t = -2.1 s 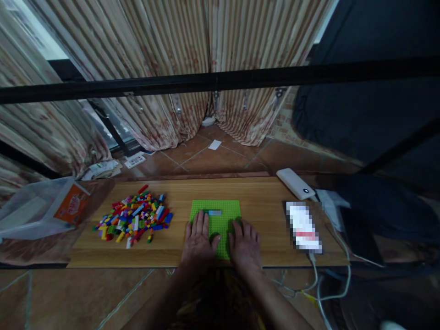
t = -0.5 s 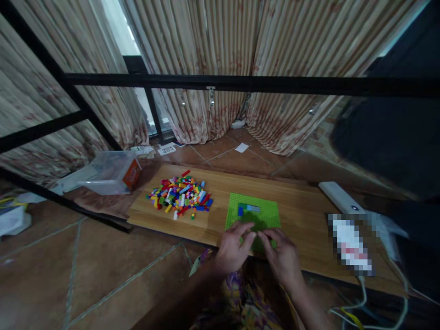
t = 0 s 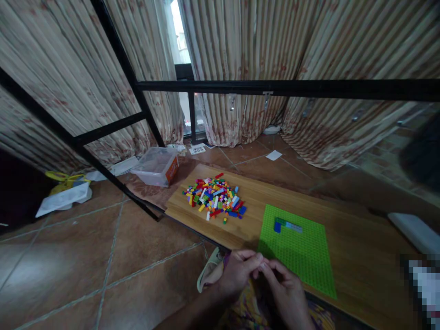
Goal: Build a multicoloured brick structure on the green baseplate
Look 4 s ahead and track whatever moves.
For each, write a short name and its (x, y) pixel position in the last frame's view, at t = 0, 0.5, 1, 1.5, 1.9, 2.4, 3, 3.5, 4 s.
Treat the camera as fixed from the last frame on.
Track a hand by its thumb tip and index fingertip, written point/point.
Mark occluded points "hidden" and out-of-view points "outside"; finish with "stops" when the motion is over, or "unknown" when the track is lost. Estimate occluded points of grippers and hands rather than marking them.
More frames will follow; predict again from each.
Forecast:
yellow brick: hidden hidden hidden hidden (244, 206) (272, 229) (279, 234) stops
left hand: (263, 254)/(268, 268) (225, 225)/(221, 228) (215, 187)/(216, 181) (214, 188)/(219, 185) (241, 206)/(246, 201) (269, 234)/(275, 225) (274, 239)/(281, 226) (271, 235)/(277, 221) (271, 231)/(275, 222)
right hand: (262, 265)/(259, 275) (246, 259)/(245, 268) (246, 259)/(243, 268) (250, 254)/(247, 264) (258, 248)/(254, 256) (288, 241)/(281, 239) (296, 244)/(287, 244) (280, 238)/(281, 241) (285, 234)/(281, 238)

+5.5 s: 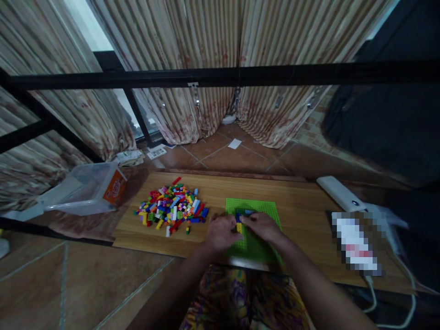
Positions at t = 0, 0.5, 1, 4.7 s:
left hand: (242, 237)/(237, 229) (241, 235)/(236, 234) (241, 237)/(235, 235) (267, 233)/(266, 210)
right hand: (241, 218)/(248, 230) (245, 215)/(249, 229) (246, 215)/(249, 229) (248, 200)/(249, 199)

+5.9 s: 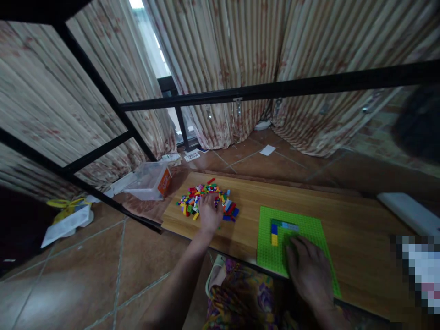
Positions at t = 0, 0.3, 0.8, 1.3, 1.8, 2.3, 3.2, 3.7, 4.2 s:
light blue brick: (228, 192) (228, 192) (228, 192) (234, 192) (282, 239) (283, 244) (286, 243) (234, 227) hidden
left hand: (219, 202)/(220, 196) (225, 192)/(224, 186) (227, 190)/(225, 188) (237, 191)/(236, 191) (281, 243)/(282, 241) (284, 247)/(285, 247) (237, 238)/(243, 232) (217, 229)/(219, 222) (216, 231)/(220, 227)
right hand: (288, 250)/(291, 241) (290, 248)/(290, 242) (290, 249)/(290, 242) (291, 249)/(290, 241) (292, 249)/(289, 242) (290, 255)/(285, 240) (289, 252)/(289, 244) (236, 228)/(235, 224) (218, 215)/(215, 208)

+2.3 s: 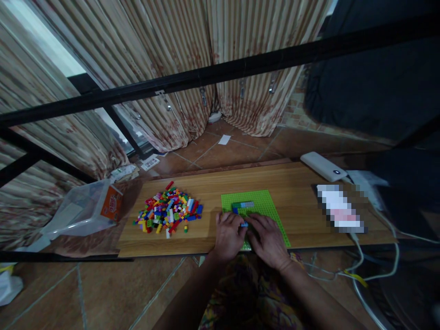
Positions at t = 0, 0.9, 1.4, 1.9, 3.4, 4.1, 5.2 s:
light blue brick: (244, 225) (246, 223) (200, 227) hidden (200, 222) stops
left hand: (245, 227)/(246, 227) (204, 237)/(207, 229) (183, 236)/(184, 228) (181, 239)/(185, 233) (163, 229)/(160, 222) (161, 235)/(154, 219) (161, 228)/(155, 218)
right hand: (251, 233)/(245, 220) (249, 230)/(249, 223) (201, 227)/(201, 223) (182, 221)/(178, 214) (158, 205)/(155, 206) (161, 205)/(159, 207) (195, 235)/(196, 237)

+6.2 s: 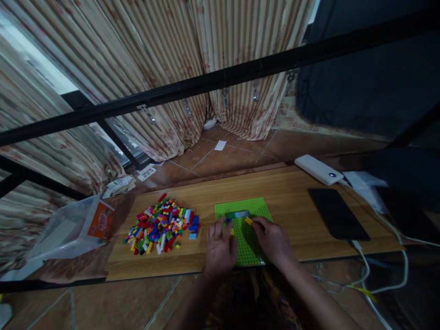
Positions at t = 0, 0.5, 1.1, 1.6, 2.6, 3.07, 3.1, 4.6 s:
left hand: (233, 239)/(233, 224) (243, 233)/(248, 222) (245, 234)/(246, 222) (245, 233)/(246, 221) (250, 236)/(250, 221) (249, 234)/(250, 221) (249, 234)/(250, 221) (245, 225)/(242, 224)
right hand: (255, 223)/(251, 223) (254, 226)/(252, 226) (255, 224)/(251, 225) (255, 223)/(250, 224) (249, 214)/(255, 224) (249, 214)/(254, 223) (248, 214)/(254, 223) (254, 224)/(253, 228)

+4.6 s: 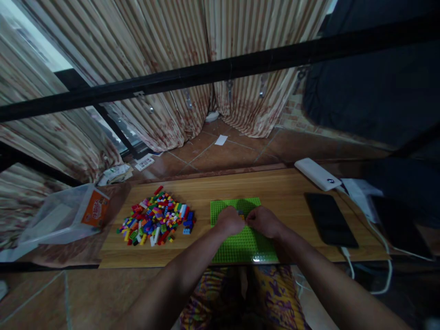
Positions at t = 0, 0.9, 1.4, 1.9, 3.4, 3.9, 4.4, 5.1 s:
dark blue brick: (188, 225) (188, 225) (188, 225) (188, 225) (243, 219) stops
left hand: (238, 224)/(236, 221) (210, 256)/(215, 255) (202, 251)/(209, 248) (185, 258)/(192, 253) (188, 232)/(189, 231) (188, 232)/(189, 232) (194, 233)/(196, 230) (238, 221)/(241, 225)
right hand: (248, 223)/(247, 227) (216, 207)/(221, 193) (217, 200)/(222, 187) (213, 205)/(211, 199) (242, 222)/(247, 219) (236, 223)/(245, 218) (252, 219)/(251, 220) (246, 214)/(245, 220)

